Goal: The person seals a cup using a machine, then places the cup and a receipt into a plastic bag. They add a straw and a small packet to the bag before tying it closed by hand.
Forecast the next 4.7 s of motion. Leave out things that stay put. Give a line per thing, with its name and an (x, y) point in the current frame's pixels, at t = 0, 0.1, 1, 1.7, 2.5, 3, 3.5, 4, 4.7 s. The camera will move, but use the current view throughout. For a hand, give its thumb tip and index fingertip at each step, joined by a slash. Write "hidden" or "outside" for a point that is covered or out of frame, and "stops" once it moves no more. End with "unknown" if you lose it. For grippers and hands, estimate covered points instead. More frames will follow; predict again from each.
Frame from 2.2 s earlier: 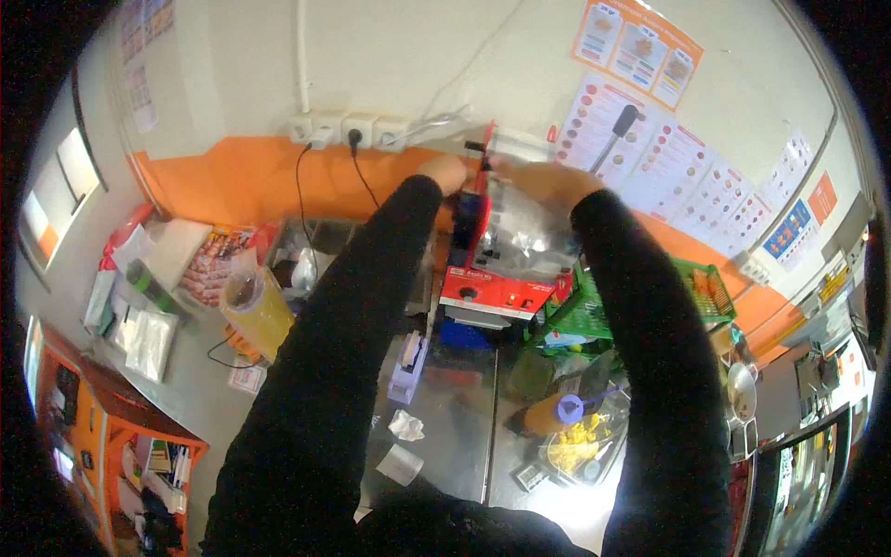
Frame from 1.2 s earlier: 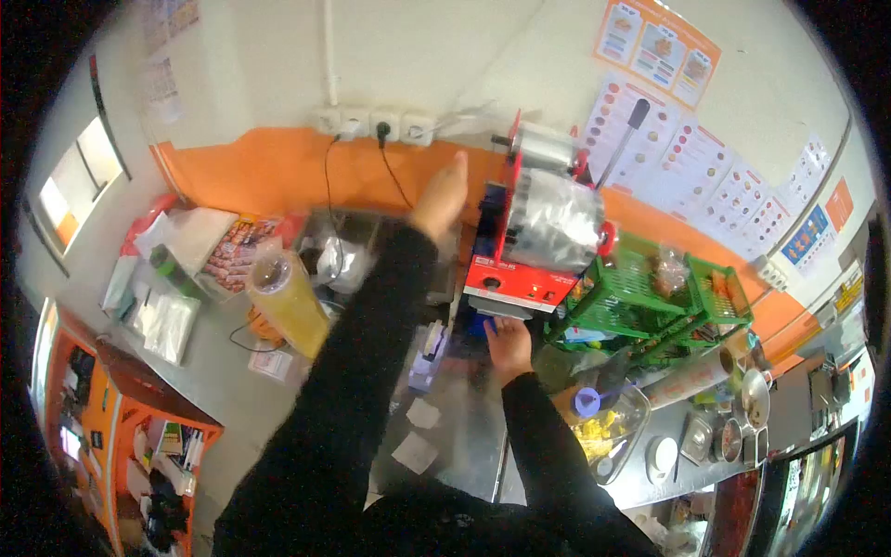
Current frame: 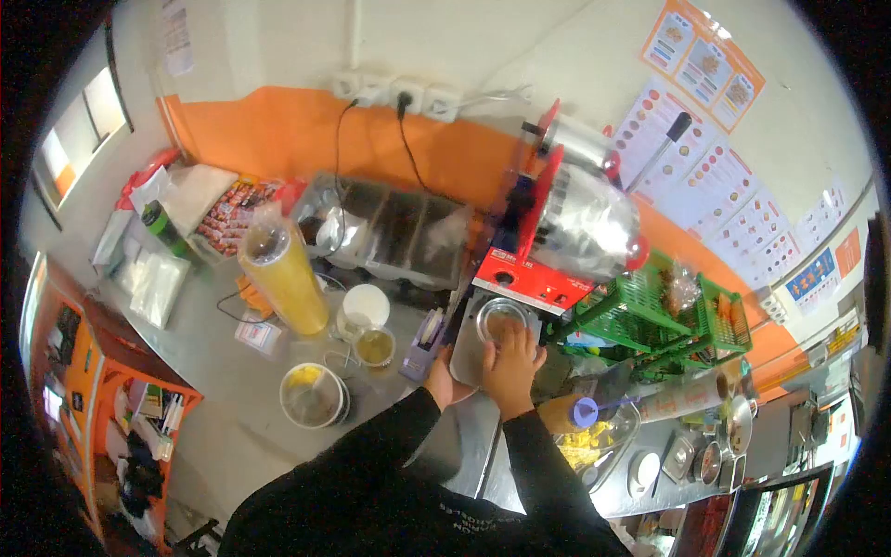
sealed plastic cup of yellow drink: (501, 324) (502, 324) (513, 324) (472, 440) (450, 427) stops
pack of clear plastic bags: hidden hidden hidden (261, 223) (261, 223) (247, 209) (190, 252) (195, 265) (173, 291)
left hand: (454, 344)/(476, 338) (452, 341)/(476, 337) (450, 341)/(477, 343) (415, 462)/(439, 465) (210, 286)/(213, 279) (246, 225)/(245, 223) (174, 245)/(182, 238) (179, 272)/(187, 269) (163, 307)/(177, 270)
right hand: (488, 348)/(506, 327) (490, 346)/(506, 327) (497, 330)/(535, 318) (457, 451)/(492, 430) (441, 435)/(468, 425) (268, 445)/(292, 443) (188, 262)/(206, 249) (201, 263)/(213, 259) (174, 294)/(182, 299)

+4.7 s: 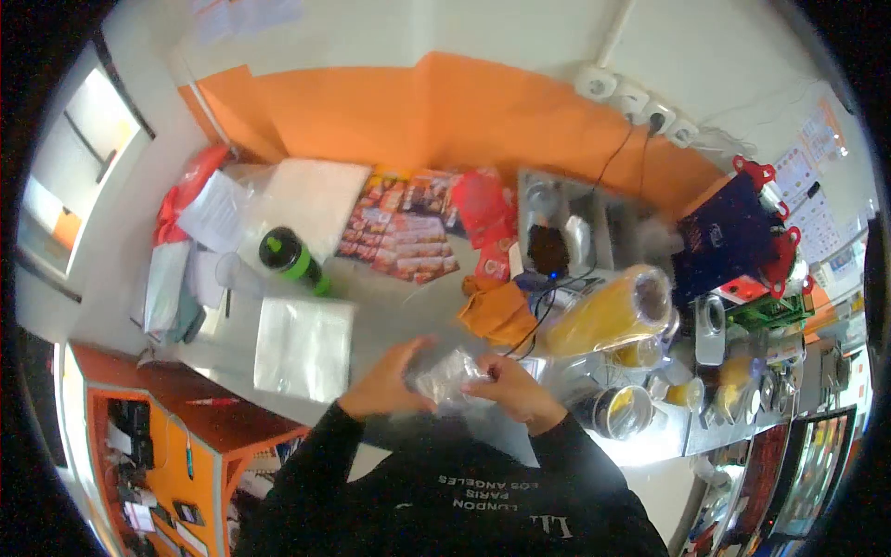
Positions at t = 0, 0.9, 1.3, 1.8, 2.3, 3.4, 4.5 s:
pack of clear plastic bags: (448, 377) (476, 383) (478, 437) (464, 403) (453, 258) stops
clear plastic carry bag: hidden (553, 361) (565, 419) (624, 404) (702, 448) (611, 499) (573, 523)
left hand: (434, 405)/(427, 342) (474, 413)/(488, 361) (474, 430)/(490, 412) (416, 396)/(427, 385) (437, 269)/(425, 262) (553, 527)/(559, 492) (507, 537)/(511, 538)
right hand: (466, 384)/(470, 383) (627, 331)/(620, 344) (619, 402)/(611, 395) (772, 393)/(772, 331) (765, 431)/(759, 422) (678, 450)/(673, 438) (639, 487)/(633, 492)

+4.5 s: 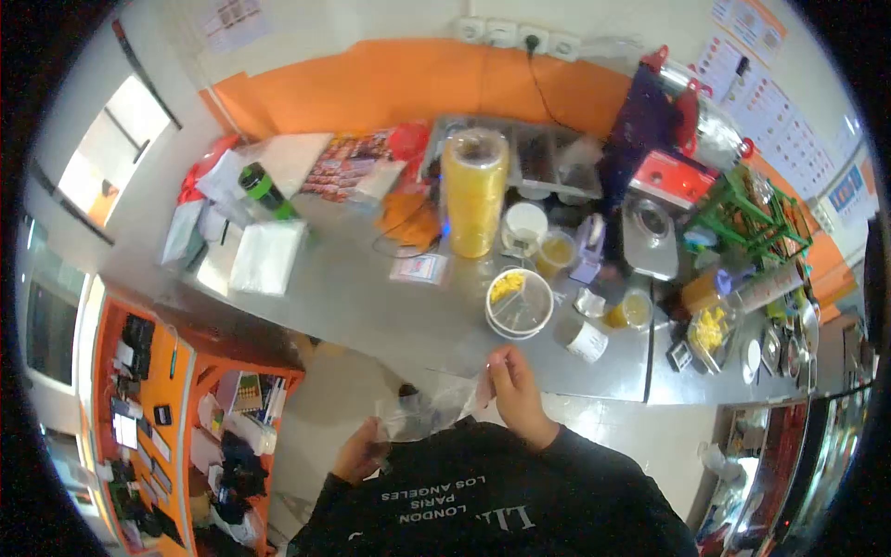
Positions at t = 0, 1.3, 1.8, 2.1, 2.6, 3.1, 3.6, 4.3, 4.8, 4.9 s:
clear plastic carry bag: (432, 407) (381, 405) (297, 398) (295, 396) (262, 417) (267, 416) (257, 425) (251, 429) (247, 410) (245, 411)
left hand: (377, 422)/(383, 426) (315, 469)/(330, 474) (265, 431)/(274, 430) (244, 417)/(256, 424) (256, 416)/(257, 422) (250, 417)/(259, 421) (251, 420)/(259, 424) (240, 423)/(243, 418) (247, 425)/(245, 419) (251, 419)/(246, 413)
right hand: (494, 358)/(489, 366) (395, 355)/(397, 363) (334, 356)/(341, 366) (347, 357)/(356, 350) (249, 417)/(259, 418) (262, 407)/(269, 405) (242, 417)/(248, 416) (251, 430)/(259, 432) (258, 411)/(258, 406) (244, 414)/(245, 408)

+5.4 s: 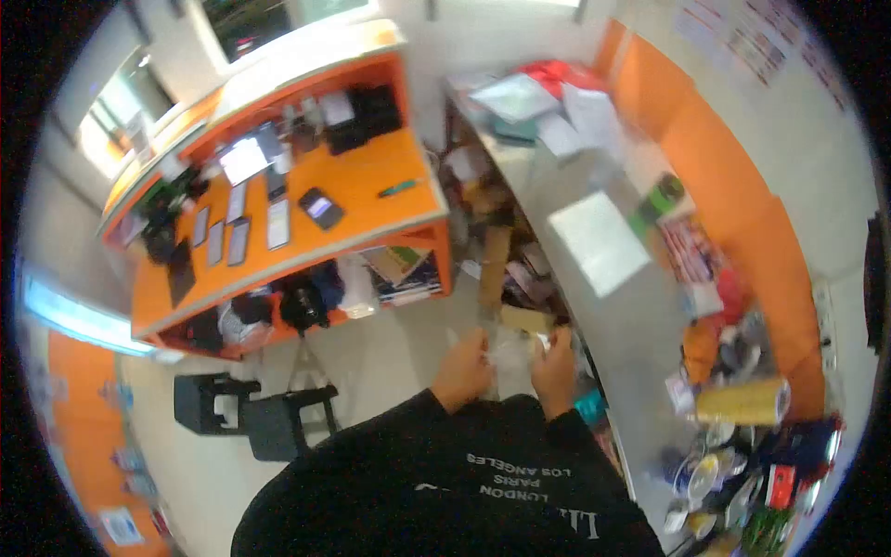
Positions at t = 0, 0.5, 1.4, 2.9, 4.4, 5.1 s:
sealed plastic cup of yellow drink: hidden hidden (720, 460) (720, 460) (695, 361) (681, 345)
clear plastic carry bag: (511, 359) (565, 337) (667, 386) (653, 379) (647, 369) (632, 356)
left hand: (487, 365)/(483, 353) (555, 357)/(549, 352) (665, 369)/(663, 368) (646, 354)/(655, 350) (658, 354)/(648, 357) (636, 343)/(636, 343)
right hand: (542, 348)/(553, 338) (579, 365)/(588, 359) (678, 384)/(686, 380) (670, 392)/(676, 386) (673, 380)/(693, 360) (648, 359)/(675, 345)

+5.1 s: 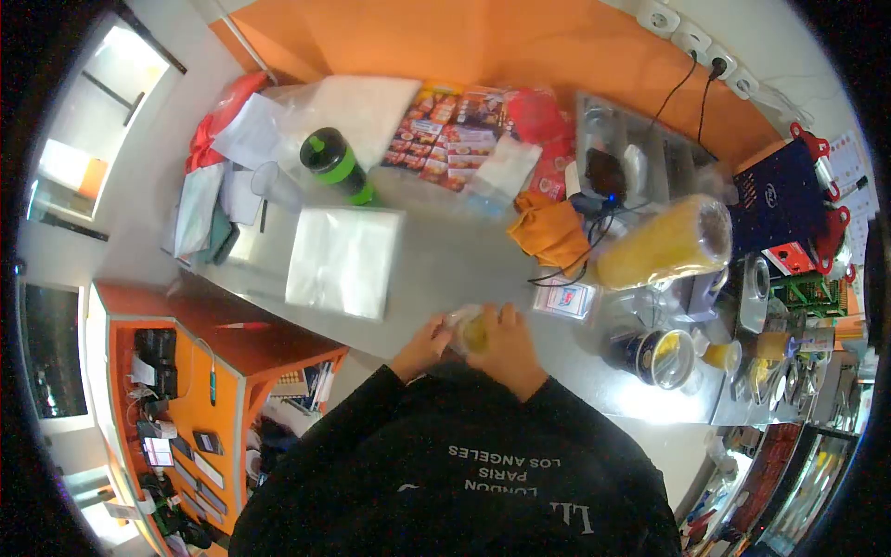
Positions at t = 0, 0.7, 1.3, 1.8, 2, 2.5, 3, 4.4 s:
sealed plastic cup of yellow drink: (473, 333) (476, 335) (492, 331) (489, 330) (484, 328) (484, 328) (484, 328) (483, 306)
clear plastic carry bag: (461, 344) (475, 335) (487, 324) (483, 331) (485, 331) (490, 329) (476, 311) (487, 303)
left hand: (451, 331)/(455, 323) (463, 317)/(455, 310) (484, 327)/(467, 309) (470, 316)/(461, 313) (454, 301)/(445, 302) (428, 280)/(441, 291) (447, 274)/(459, 255) (451, 302)/(444, 272)
right hand: (467, 352)/(485, 307) (497, 313)/(498, 303) (513, 336)/(515, 328) (513, 364)/(514, 355) (524, 353)/(525, 345) (560, 337)/(559, 323) (536, 293)/(513, 271) (487, 319)/(478, 289)

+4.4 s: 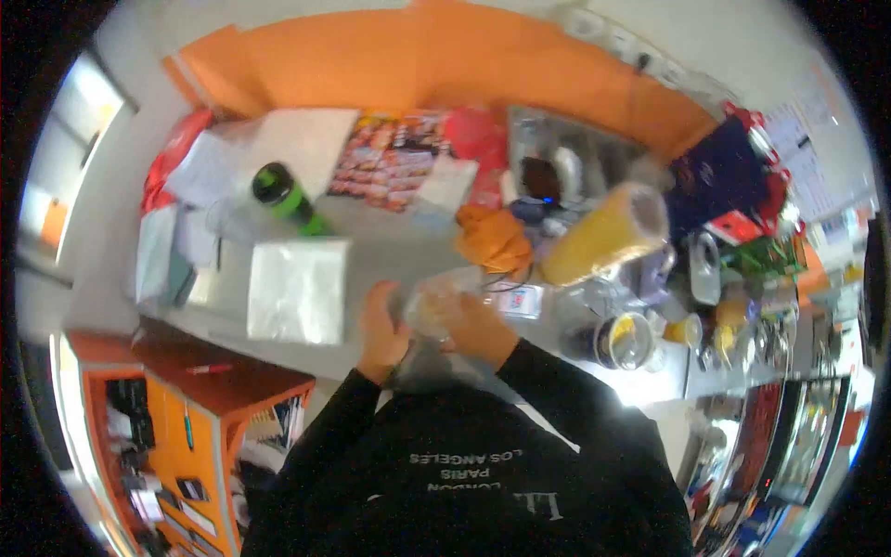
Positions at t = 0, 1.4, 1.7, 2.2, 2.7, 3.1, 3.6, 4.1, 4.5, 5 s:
sealed plastic cup of yellow drink: (682, 331) (720, 332) (488, 291) (430, 304) (432, 311) stops
clear plastic carry bag: (439, 313) (457, 307) (428, 320) (420, 319) (431, 314) (436, 313) (437, 313) (432, 314) (429, 303) (427, 306)
left hand: (406, 317)/(395, 290) (420, 307)/(422, 301) (388, 289)/(406, 286) (394, 299)/(408, 288) (397, 304)/(407, 304) (394, 306)/(403, 305) (415, 312)/(411, 279) (430, 280)/(437, 281) (419, 259)/(429, 269) (422, 289)/(413, 288)
right hand: (440, 328)/(428, 300) (715, 346)/(739, 303) (507, 338)/(509, 236) (427, 328)/(437, 271) (460, 308)/(453, 276) (497, 312)/(477, 304) (471, 267)/(475, 253) (443, 271)/(437, 251) (440, 261)/(445, 261) (432, 289)/(431, 274)

